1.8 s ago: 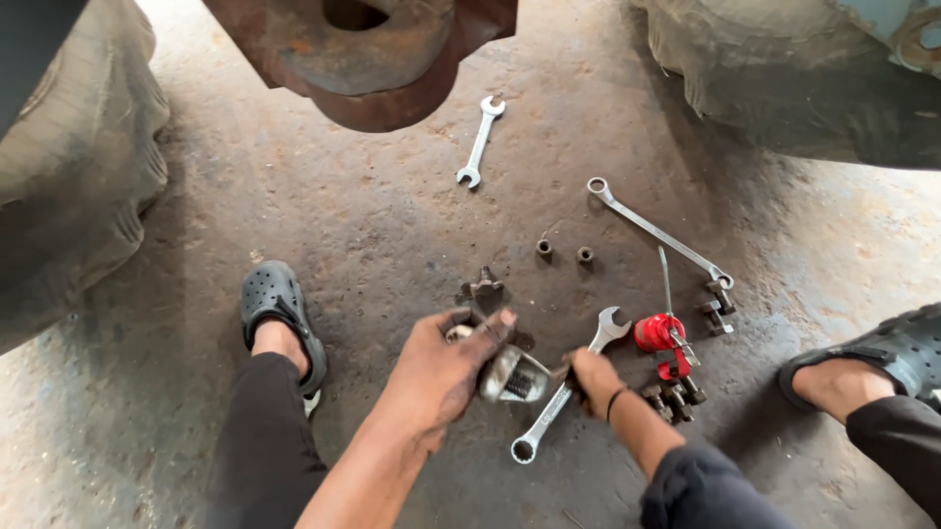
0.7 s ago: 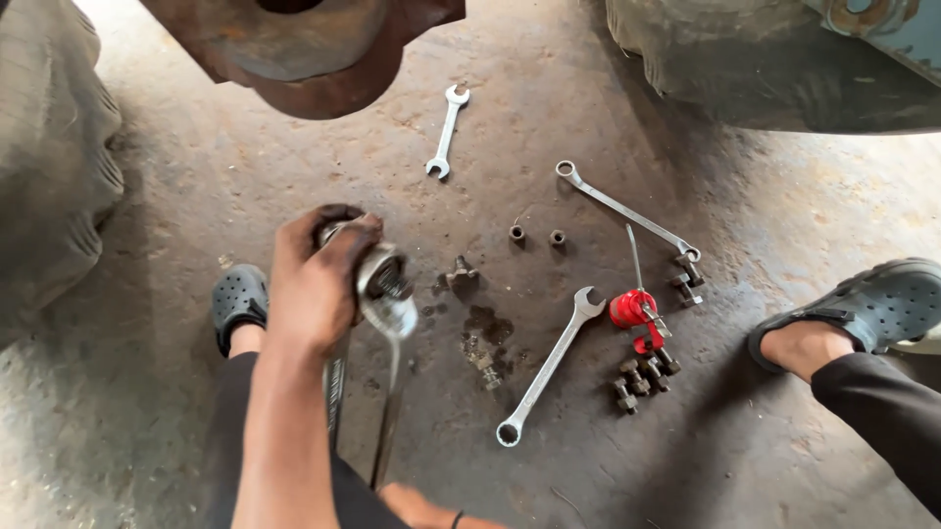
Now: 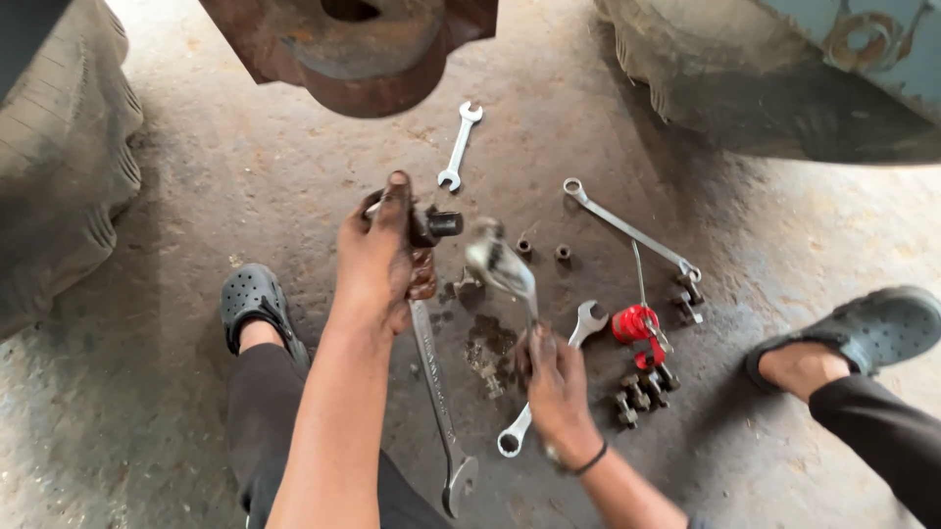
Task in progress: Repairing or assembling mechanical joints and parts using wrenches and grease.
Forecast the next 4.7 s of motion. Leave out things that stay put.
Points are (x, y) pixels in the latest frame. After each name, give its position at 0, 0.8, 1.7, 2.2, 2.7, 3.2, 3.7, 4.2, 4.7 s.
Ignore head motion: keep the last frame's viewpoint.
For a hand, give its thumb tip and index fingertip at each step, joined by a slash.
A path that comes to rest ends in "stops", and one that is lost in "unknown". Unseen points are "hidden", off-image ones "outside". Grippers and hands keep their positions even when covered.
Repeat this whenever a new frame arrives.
large offset ring spanner: (535, 332) (603, 268) (486, 363) (603, 285) (652, 263) (578, 354) (517, 396) (596, 367) (600, 323)
long combination spanner: (428, 356) (446, 370) (418, 215) (455, 370) (439, 387) (475, 261) (472, 306) (468, 359) (460, 342)
large bolt with hex nut: (434, 225) (501, 268) (470, 250) (497, 272) (512, 307) (511, 311) (501, 301) (497, 263) (500, 258)
left hand: (388, 172)/(404, 210) (490, 217)/(492, 248) (446, 205)/(460, 220) (465, 211)/(484, 218) (523, 250)/(526, 282) (508, 246)/(507, 278) (500, 249)/(505, 258) (492, 218)/(493, 238) (472, 194)/(481, 213)
right hand: (547, 325)/(527, 363) (583, 288)/(603, 260) (497, 350)/(478, 395) (584, 298)/(601, 278) (608, 309)/(649, 260) (551, 366)/(564, 351) (520, 397)/(503, 434) (587, 372)/(567, 367) (608, 320)/(591, 360)

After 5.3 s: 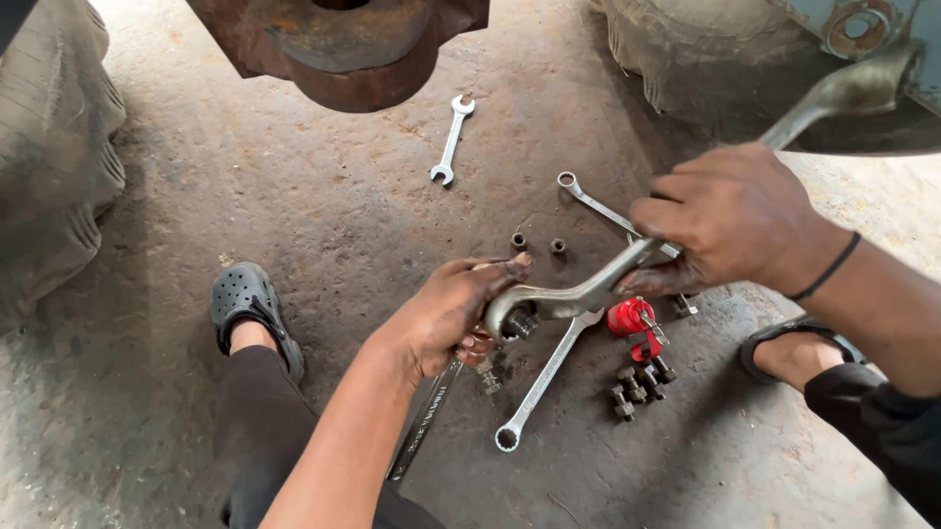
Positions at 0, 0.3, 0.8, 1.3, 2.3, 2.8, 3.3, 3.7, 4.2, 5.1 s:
large offset ring spanner: (691, 213) (659, 259) (665, 247) (601, 280) (590, 328) (556, 342) (568, 354) (542, 367) (569, 326) (684, 290)
long combination spanner: (438, 391) (436, 394) (448, 391) (455, 387) (468, 378) (429, 233) (462, 237) (435, 291) (482, 393) (472, 454)
large bolt with hex nut: (515, 320) (515, 313) (530, 307) (501, 288) (490, 257) (468, 226) (503, 236) (491, 247) (503, 283) (536, 393)
left hand: (510, 253)/(514, 289) (499, 253)/(513, 279) (518, 241)/(522, 280) (491, 240)/(492, 280) (473, 201)/(475, 246) (451, 186)/(455, 212) (486, 204)/(483, 218) (471, 208)/(467, 232) (464, 244)/(486, 262) (529, 364)/(544, 384)
right hand: (617, 291)/(666, 232) (605, 308)/(637, 258) (604, 294)/(649, 242) (564, 287)/(597, 260) (586, 342)/(571, 359) (559, 324)/(541, 376) (540, 380)/(543, 384) (517, 398)/(528, 381) (553, 337)/(571, 320) (642, 308)/(654, 295)

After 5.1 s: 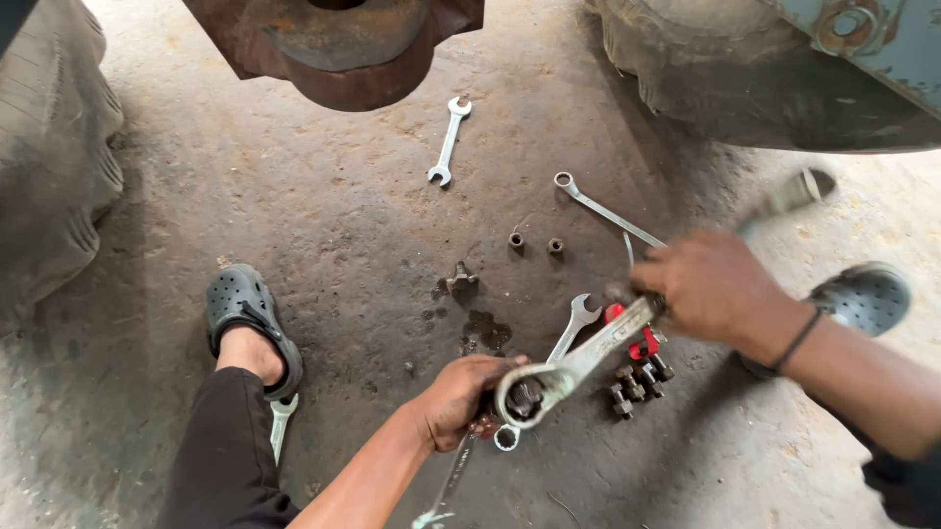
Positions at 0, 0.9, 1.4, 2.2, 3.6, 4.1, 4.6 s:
large offset ring spanner: (669, 291) (576, 404) (592, 353) (591, 349) (573, 393) (593, 353) (602, 396)
long combination spanner: (460, 456) (481, 379) (510, 338) (510, 316) (509, 321) (468, 377) (423, 436)
large bolt with hex nut: (523, 394) (516, 320) (535, 345) (540, 332) (551, 342) (549, 373) (546, 417)
left hand: (517, 365)/(532, 385) (507, 275)/(511, 308) (513, 289)/(531, 326) (541, 285)/(538, 311) (533, 289)/(523, 306) (529, 312)/(524, 321) (539, 359)/(537, 392)
right hand: (627, 309)/(640, 295) (552, 383)/(557, 397) (559, 350)/(559, 337) (553, 339)/(561, 332) (548, 383)/(525, 327) (557, 381)/(544, 346) (544, 446)/(552, 392)

